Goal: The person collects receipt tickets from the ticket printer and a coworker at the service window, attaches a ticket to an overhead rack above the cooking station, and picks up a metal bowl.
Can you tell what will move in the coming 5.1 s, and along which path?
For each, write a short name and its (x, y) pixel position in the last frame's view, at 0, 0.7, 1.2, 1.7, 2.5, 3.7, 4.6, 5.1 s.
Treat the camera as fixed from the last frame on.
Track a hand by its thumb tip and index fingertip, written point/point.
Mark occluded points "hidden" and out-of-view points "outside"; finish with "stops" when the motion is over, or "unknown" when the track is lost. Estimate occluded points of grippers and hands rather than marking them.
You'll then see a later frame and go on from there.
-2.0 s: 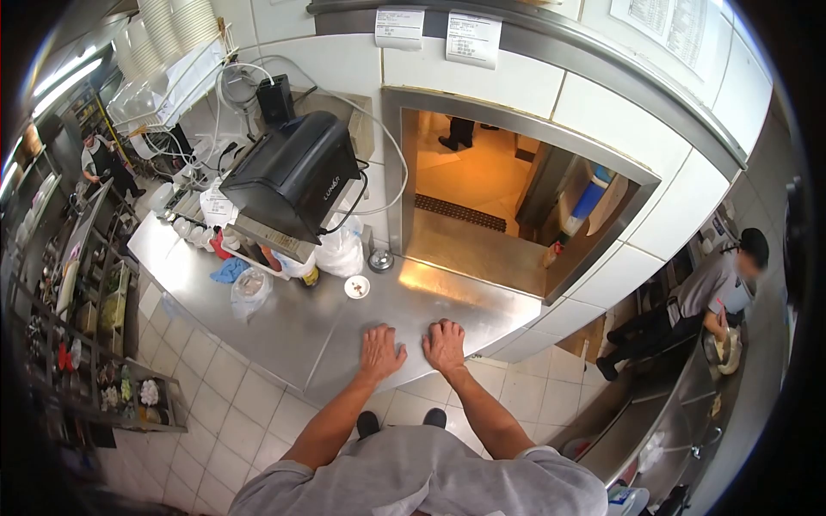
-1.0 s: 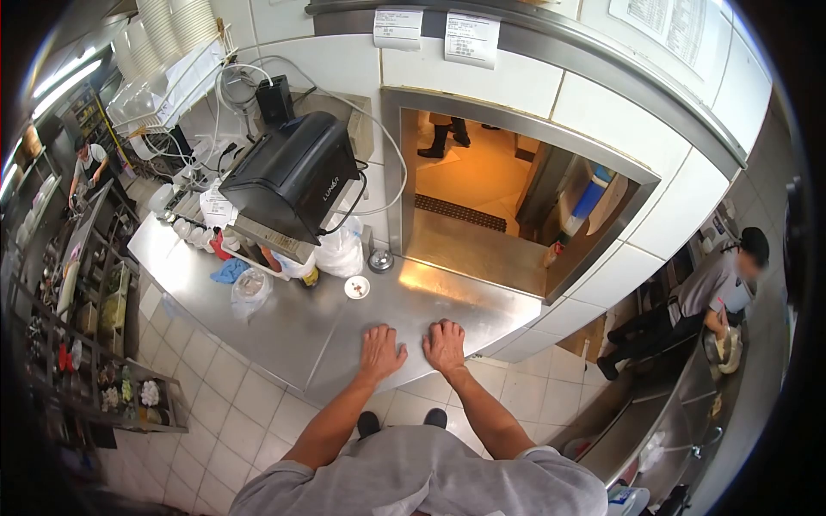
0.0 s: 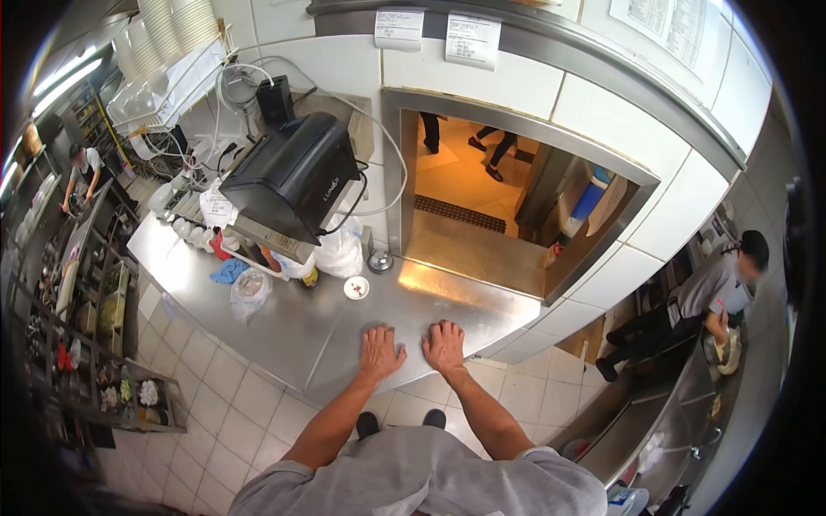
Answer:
left hand: (403, 346)/(392, 333) (403, 347)/(394, 336) (402, 346)/(392, 333) (408, 346)/(400, 331) (459, 260)/(456, 265) (459, 255)/(454, 258) (465, 253)/(457, 262) (466, 253)/(457, 262)
right hand: (425, 339)/(433, 327) (426, 338)/(434, 328) (426, 338)/(433, 328) (428, 324)/(443, 306) (479, 251)/(481, 254) (451, 228)/(455, 243) stops

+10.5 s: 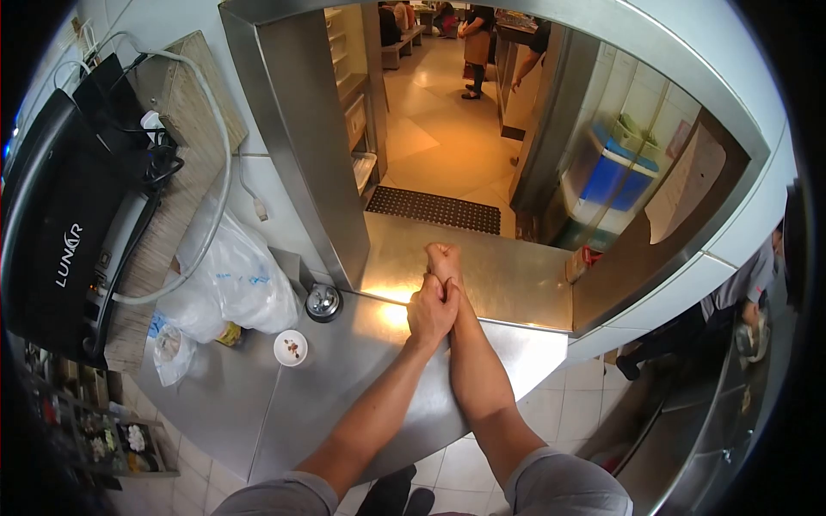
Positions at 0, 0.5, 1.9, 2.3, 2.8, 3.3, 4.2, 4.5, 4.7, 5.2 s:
left hand: (452, 281)/(440, 295) (453, 282)/(438, 292) (454, 282)/(439, 292) (453, 282)/(439, 292) (441, 376)/(430, 379) unknown
right hand: (427, 245)/(435, 263) (426, 244)/(433, 262) (427, 246)/(435, 263) (427, 244)/(436, 261) (422, 343)/(428, 325) (433, 373)/(431, 348) (442, 369)/(441, 350) (442, 370)/(443, 351) (443, 370)/(442, 352) (391, 351)/(395, 331)

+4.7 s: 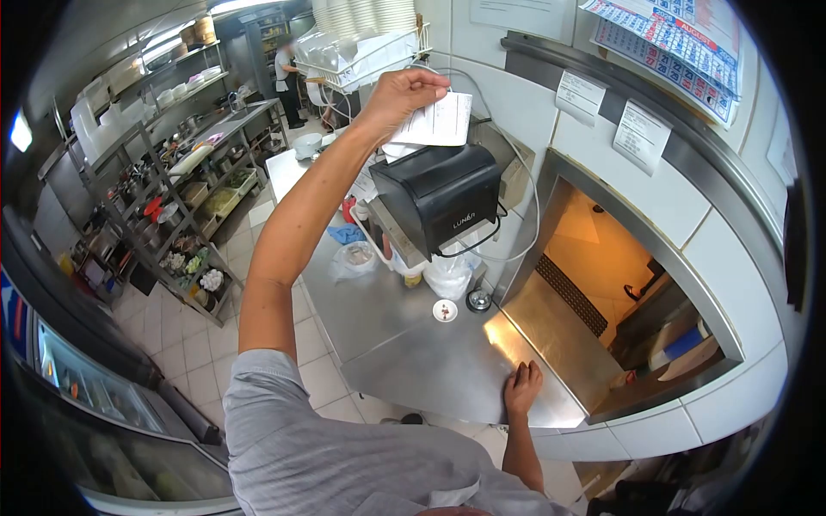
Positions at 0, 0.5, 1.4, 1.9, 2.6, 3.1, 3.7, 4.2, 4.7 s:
white printed receipt ticket strip: (436, 123) (437, 92) (383, 87) (387, 67) (407, 64) (415, 60) (421, 59) (413, 66) (405, 63)
left hand: (445, 93)/(448, 86) (429, 49)/(437, 39) (351, 32)/(349, 23) (318, 31)/(315, 24) (361, 35)/(355, 25) (341, 18)/(342, 6) (342, 8)/outside (346, 8)/outside (372, 14)/outside
right hand: (516, 375)/(524, 365) (515, 339)/(522, 332) (365, 141)/(388, 128) (400, 102)/(414, 94) (403, 80)/(413, 82) (417, 84)/(421, 83) (426, 85)/(426, 84) (431, 60)/(453, 47) (411, 55)/(414, 56)

